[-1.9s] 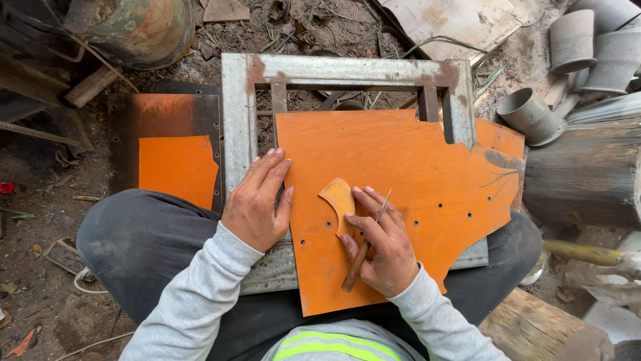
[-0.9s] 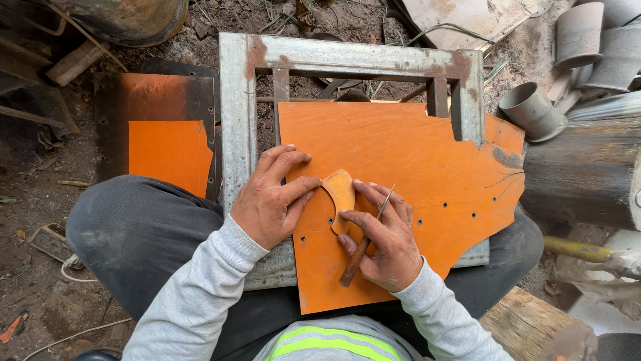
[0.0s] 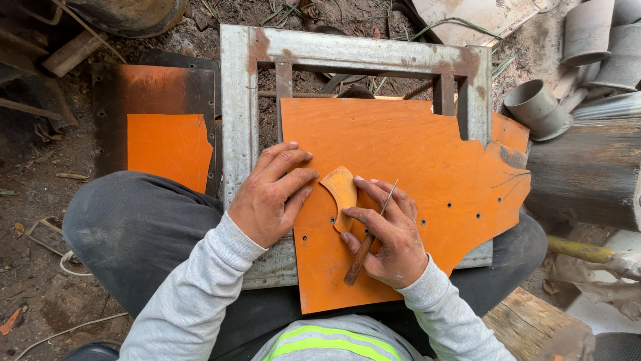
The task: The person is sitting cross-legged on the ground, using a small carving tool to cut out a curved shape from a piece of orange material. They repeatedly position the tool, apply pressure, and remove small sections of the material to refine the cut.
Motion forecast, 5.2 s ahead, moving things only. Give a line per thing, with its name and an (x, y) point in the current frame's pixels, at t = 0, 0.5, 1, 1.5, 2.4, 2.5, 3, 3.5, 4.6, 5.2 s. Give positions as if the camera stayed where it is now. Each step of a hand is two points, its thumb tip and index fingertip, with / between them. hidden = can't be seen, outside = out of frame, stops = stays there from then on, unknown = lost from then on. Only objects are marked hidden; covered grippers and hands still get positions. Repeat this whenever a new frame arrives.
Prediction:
left hand: (307, 190)/(312, 175) (299, 194)/(313, 180) (301, 194)/(313, 181) (299, 193)/(311, 180) (300, 196)/(312, 182) (299, 196)/(313, 182) (299, 196)/(313, 182) (299, 196)/(312, 183) (297, 199)/(313, 184) (301, 189)/(309, 172)

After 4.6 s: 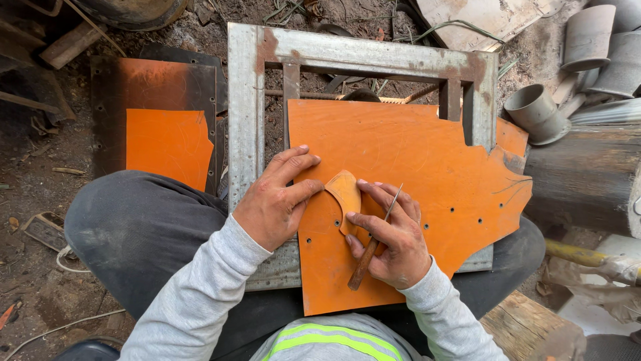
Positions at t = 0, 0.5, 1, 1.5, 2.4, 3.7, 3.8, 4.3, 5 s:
wooden-handled awl: (373, 245) (373, 244) (375, 240) (415, 169) (374, 138) (378, 131) (389, 131) (399, 158) (397, 250)
small curved orange template: (347, 198) (347, 198) (352, 192) (350, 188) (338, 180) (338, 180) (338, 179) (339, 180) (349, 197)
left hand: (303, 199)/(319, 185) (307, 190)/(316, 173) (342, 231)/(348, 206) (348, 230)/(348, 205) (352, 227)/(345, 195) (351, 222)/(347, 197) (351, 221)/(346, 195) (346, 224)/(347, 200) (343, 224)/(348, 201)
right hand: (350, 240)/(351, 217) (350, 239)/(351, 218) (354, 237)/(355, 214) (382, 169)/(381, 165) (348, 156)/(345, 160) (354, 149)/(352, 153) (360, 143)/(357, 150) (369, 161)/(363, 161) (382, 233)/(374, 227)

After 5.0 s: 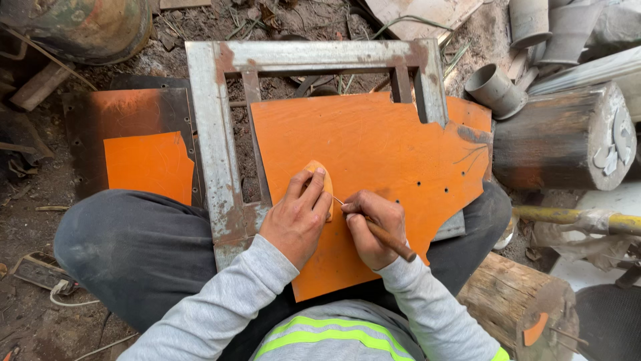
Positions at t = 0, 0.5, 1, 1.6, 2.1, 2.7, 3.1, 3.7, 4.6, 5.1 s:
wooden-handled awl: (375, 229) (372, 267) (358, 266) (360, 261) (376, 252) (397, 214) (383, 229) (333, 208) (322, 213) (324, 226)
small curved orange template: (322, 186) (324, 189) (322, 190) (322, 187) (322, 186) (314, 175) (321, 190) (313, 176) (312, 172) (316, 181)
left hand: (320, 212)/(322, 189) (323, 217)/(324, 189) (315, 210)/(311, 204) (312, 209)/(313, 199) (310, 211)/(316, 196) (340, 215)/(325, 183) (326, 216)/(315, 176) (319, 213)/(298, 155) (314, 216)/(299, 157) (314, 220)/(301, 157)
right hand: (358, 215)/(350, 210) (354, 245)/(348, 244) (339, 245)/(334, 240) (343, 241)/(337, 238) (359, 234)/(350, 234) (373, 205)/(369, 198) (363, 217)/(355, 210) (318, 198)/(312, 192) (307, 206)/(312, 196) (303, 225)/(319, 220)

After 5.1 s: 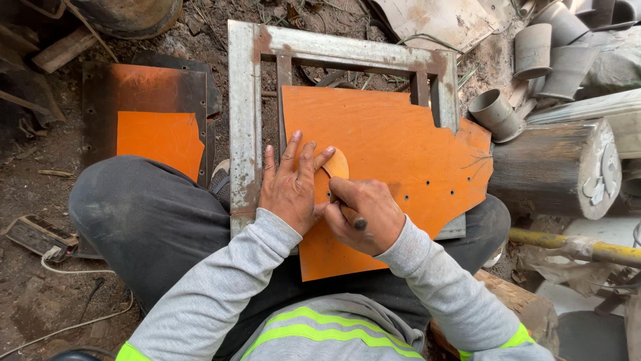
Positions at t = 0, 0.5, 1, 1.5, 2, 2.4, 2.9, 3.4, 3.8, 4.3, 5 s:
wooden-handled awl: (347, 211) (420, 166) (396, 131) (373, 183) (362, 187) (390, 175) (483, 173) (487, 187) (500, 206) (399, 227) (377, 217)
small curved orange template: (338, 170) (339, 172) (338, 173) (338, 174) (339, 174) (339, 174) (289, 176) (296, 203) (322, 169) (355, 193) (355, 187)
large orange sheet with holes: (375, 178) (375, 178) (375, 178) (375, 178) (375, 178) (375, 178) (369, 182) (359, 185) (361, 184) (371, 181) (371, 181)
left hand: (331, 209)/(327, 145) (340, 203)/(328, 144) (340, 206)/(328, 146) (340, 206)/(331, 146) (306, 191)/(320, 174) (341, 201)/(334, 159) (282, 201)/(285, 166) (288, 206)/(280, 178) (308, 189)/(302, 184) (312, 185)/(303, 166) (286, 185)/(288, 168)
right hand: (327, 207)/(342, 204) (390, 161)/(387, 156) (372, 127)/(366, 129) (353, 169)/(352, 163) (340, 180)/(347, 166) (370, 171)/(364, 160) (482, 143)/(477, 139) (469, 171)/(477, 165) (482, 184)/(489, 177) (370, 217)/(380, 198) (352, 218)/(357, 195)

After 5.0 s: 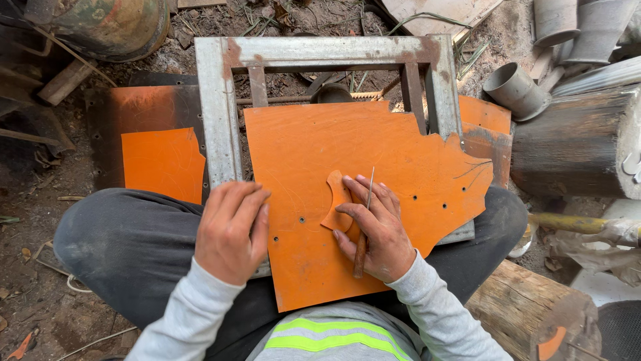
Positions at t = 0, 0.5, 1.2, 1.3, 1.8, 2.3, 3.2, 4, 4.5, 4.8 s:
wooden-handled awl: (364, 231) (365, 227) (386, 224) (377, 227) (374, 228) (375, 230) (375, 229) (375, 230) stops
left hand: (262, 207)/(262, 190) (297, 170)/(309, 160) (312, 181)/(321, 166) (317, 184)/(322, 168) (324, 183)/(324, 168) (318, 181)/(325, 171) (307, 183)/(323, 171) (307, 185)/(324, 172) (307, 186)/(324, 173) (295, 177)/(309, 165)
right hand: (339, 233)/(341, 210) (344, 228)/(343, 205) (364, 221)/(361, 202) (353, 227)/(354, 205) (347, 227)/(351, 210) (346, 230)/(352, 215) stops

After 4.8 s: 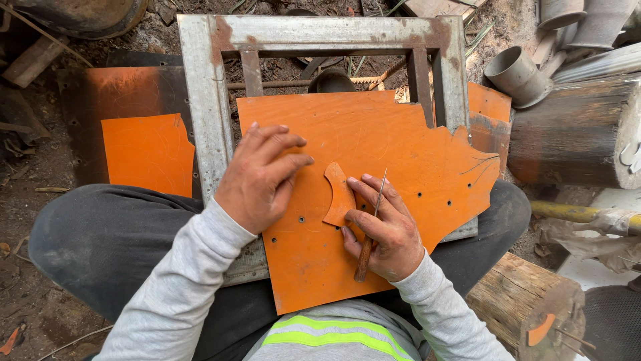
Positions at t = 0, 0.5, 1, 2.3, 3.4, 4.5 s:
wooden-handled awl: (371, 232) (372, 230) (372, 230) (395, 179) (392, 236) (410, 251)
left hand: (290, 174)/(305, 161) (308, 192)/(326, 176) (310, 192)/(326, 176) (323, 218)/(331, 196) (326, 215)/(334, 197) (326, 213)/(331, 193)
right hand: (347, 230)/(351, 217) (346, 229)/(351, 214) (346, 227)/(350, 213) (372, 168)/(366, 162) (375, 217)/(368, 213) (384, 236)/(381, 226)

